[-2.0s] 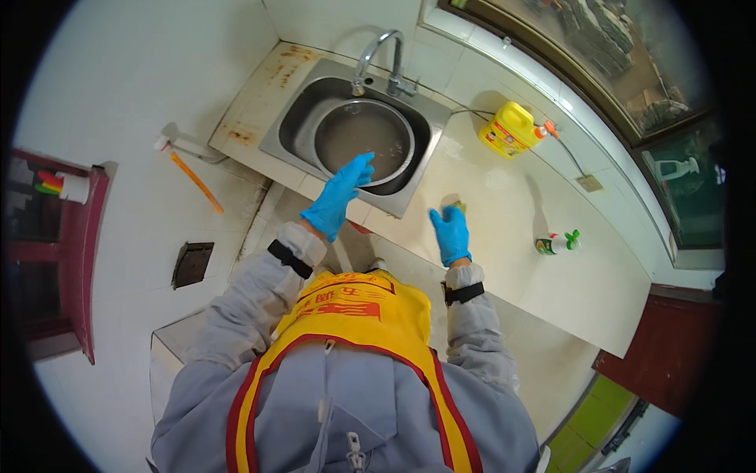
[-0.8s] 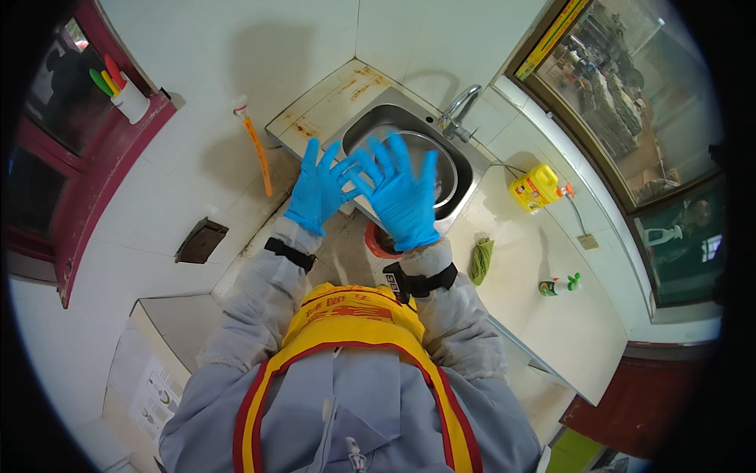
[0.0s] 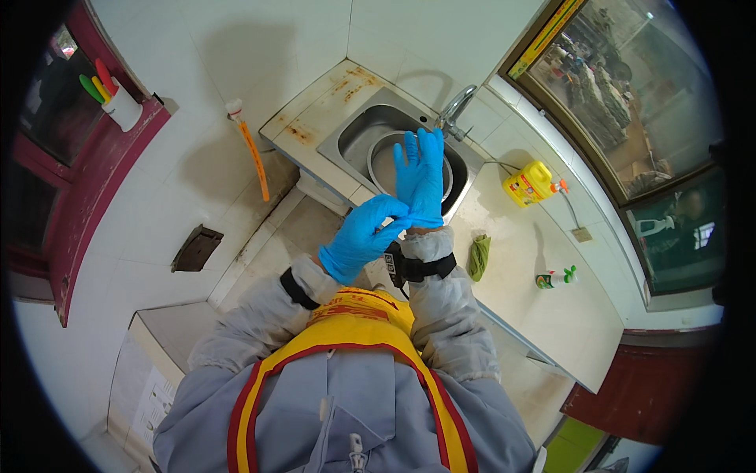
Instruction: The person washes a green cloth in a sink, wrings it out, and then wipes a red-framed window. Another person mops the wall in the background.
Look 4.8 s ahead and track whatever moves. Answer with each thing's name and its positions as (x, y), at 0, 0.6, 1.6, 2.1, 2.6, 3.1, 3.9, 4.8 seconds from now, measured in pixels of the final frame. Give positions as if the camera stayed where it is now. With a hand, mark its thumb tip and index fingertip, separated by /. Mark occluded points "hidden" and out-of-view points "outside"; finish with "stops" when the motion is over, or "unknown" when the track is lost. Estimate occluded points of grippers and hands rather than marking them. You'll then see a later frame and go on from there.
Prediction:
green cloth: (478, 257) (478, 257) (364, 136) hidden outside outside (156, 136) (187, 394)
left hand: (406, 229)/(407, 214) (396, 243)/(394, 239) (275, 214)/(279, 221) (217, 202)/(225, 207) (219, 194)/(227, 199) (222, 189)/(232, 194) (244, 286)/(255, 283) (375, 399)/(374, 397)
right hand: (438, 150)/(432, 127) (425, 198)/(434, 182) (396, 123)/(387, 124) unknown

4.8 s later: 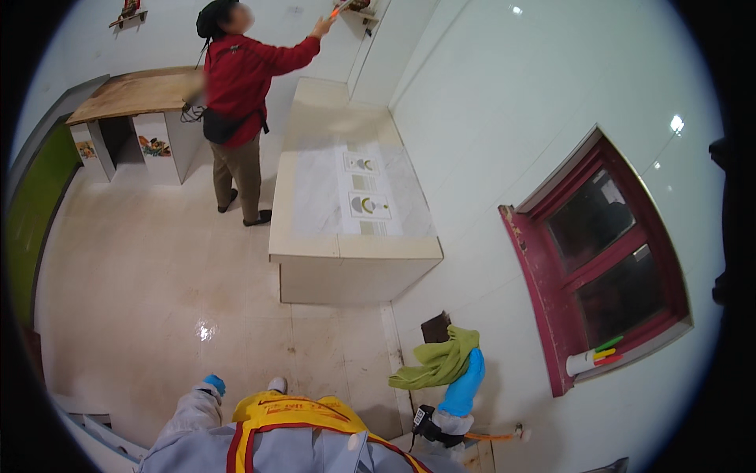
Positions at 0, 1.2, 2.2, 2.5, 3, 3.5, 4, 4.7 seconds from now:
green cloth: (439, 361) (405, 392) (411, 386) (411, 389) stops
left hand: (229, 383)/(230, 382) (208, 367)/(208, 369) (219, 364)/(220, 366) stops
right hand: (474, 351)/(468, 340) (442, 388)/(434, 375) (445, 382)/(437, 372) (445, 384)/(438, 374) (441, 388)/(433, 378) (443, 389)/(437, 377) (439, 391)/(434, 380) (440, 384)/(435, 372)

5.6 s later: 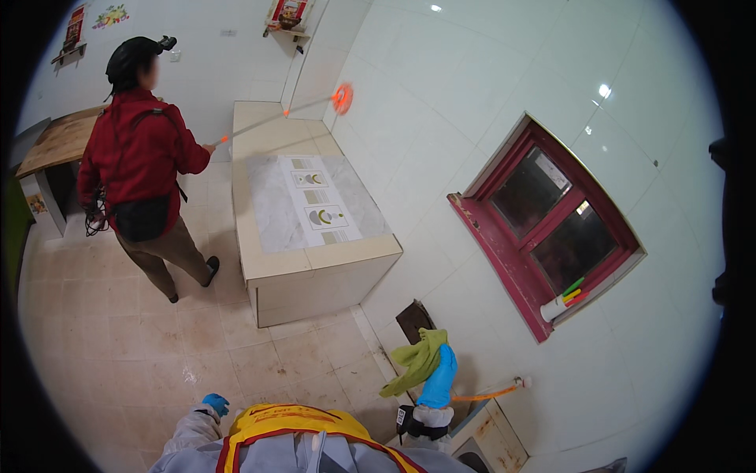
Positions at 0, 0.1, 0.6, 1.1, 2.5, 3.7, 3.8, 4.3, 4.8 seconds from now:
green cloth: (417, 361) (416, 361) (415, 360) (415, 360) (414, 366) (479, 349) (486, 328) (499, 235) (523, 174)
left hand: (226, 401)/(228, 403) (225, 402)/(228, 404) (225, 400)/(228, 402) (224, 401)/(227, 404) (224, 400)/(226, 404) (338, 335)/(336, 340) (355, 317)/(354, 322) (387, 277)/(386, 282) (378, 280)/(378, 285)
right hand: (444, 347)/(435, 340) (444, 347)/(434, 340) (444, 347)/(436, 340) (443, 346)/(434, 338) (441, 354)/(433, 347) (508, 346)/(500, 336) (510, 324)/(503, 316) (520, 229)/(518, 229) (524, 189)/(524, 180)

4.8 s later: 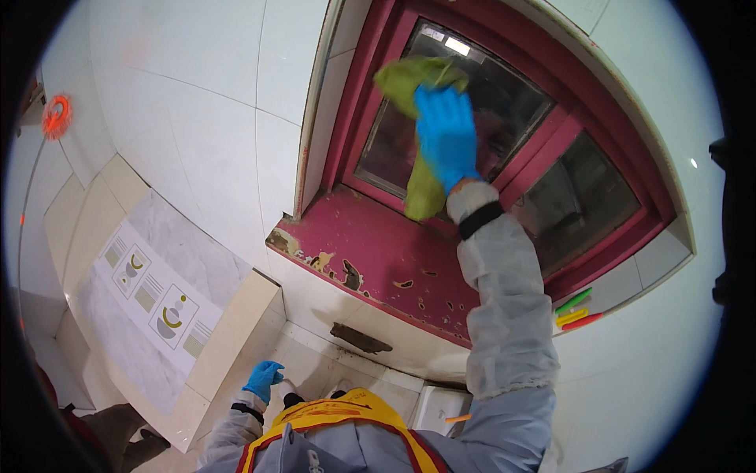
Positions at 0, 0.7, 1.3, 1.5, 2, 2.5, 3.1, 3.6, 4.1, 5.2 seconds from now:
green cloth: (411, 95) (379, 251) (311, 344) (302, 353) (312, 353) (305, 371) (376, 228) (402, 176) (406, 143) (482, 127)
red-framed glass window sash: (455, 116) (433, 96) (433, 96) (423, 85) (456, 106) (490, 200) (592, 229) (570, 186) (564, 173) (558, 153)
left hand: (276, 365)/(281, 367) (300, 357)/(312, 342) (309, 340)/(312, 326) (311, 344)/(315, 334) (322, 350)/(328, 342) (308, 369)/(314, 350) (390, 225)/(402, 211) (421, 159)/(409, 132) (416, 150)/(412, 131) (515, 142)/(524, 102)
right hand: (425, 127)/(419, 107) (400, 233)/(388, 219) (469, 123)/(460, 124) (455, 112)/(447, 116) (487, 140)/(472, 142) (508, 185)/(491, 176) (496, 182)/(483, 175) (491, 185)/(490, 181) (488, 187)/(488, 178) (484, 188)/(483, 179)

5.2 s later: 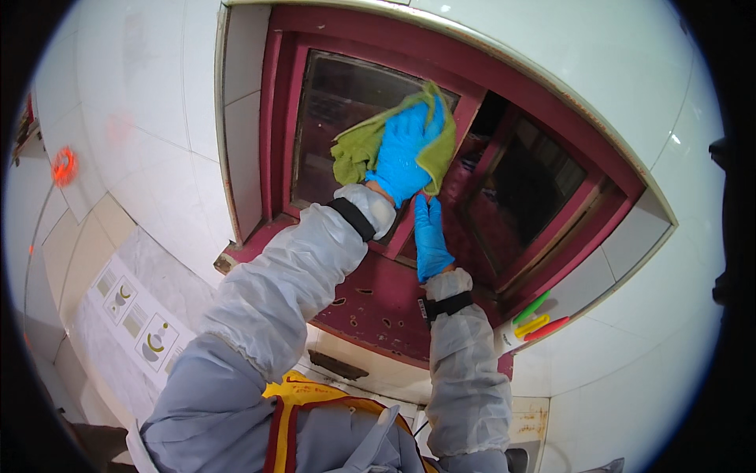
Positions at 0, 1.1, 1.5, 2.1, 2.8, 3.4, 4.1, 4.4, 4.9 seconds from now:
green cloth: (396, 140) (351, 68) (296, 116) (344, 186) (370, 220) (289, 204) (294, 216) (266, 240) (263, 80)
red-framed glass window sash: (369, 136) (378, 149) (371, 148) (370, 147) (367, 139) (367, 152) (371, 152) (367, 153) (363, 146)
left hand: (436, 149)/(434, 105) (362, 77)/(371, 59) (319, 124)/(321, 111) (349, 189)/(350, 172) (384, 217)/(390, 201) (298, 218)/(307, 204) (306, 235)/(305, 224) (278, 246)/(266, 236) (245, 93)/(267, 64)

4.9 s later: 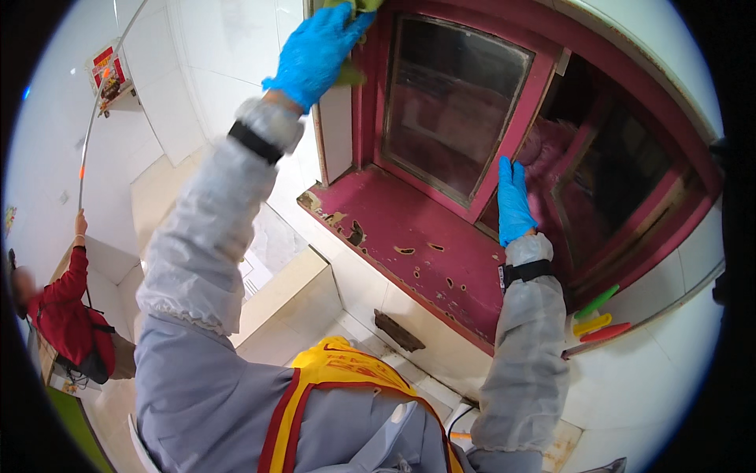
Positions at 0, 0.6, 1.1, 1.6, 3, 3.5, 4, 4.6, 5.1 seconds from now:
green cloth: (351, 35) (354, 168) (384, 30) (521, 80) outside (452, 20) (548, 47) outside outside
red-framed glass window sash: (452, 106) (452, 106) (449, 110) (455, 95) (455, 110) (451, 118) (453, 137) (453, 114) (448, 108)
left hand: (336, 46)/(353, 22) (343, 187)/(356, 189) outside (588, 85)/(591, 71) (388, 11)/(387, 5) (439, 22)/(444, 13) (520, 67)/(527, 52) outside outside

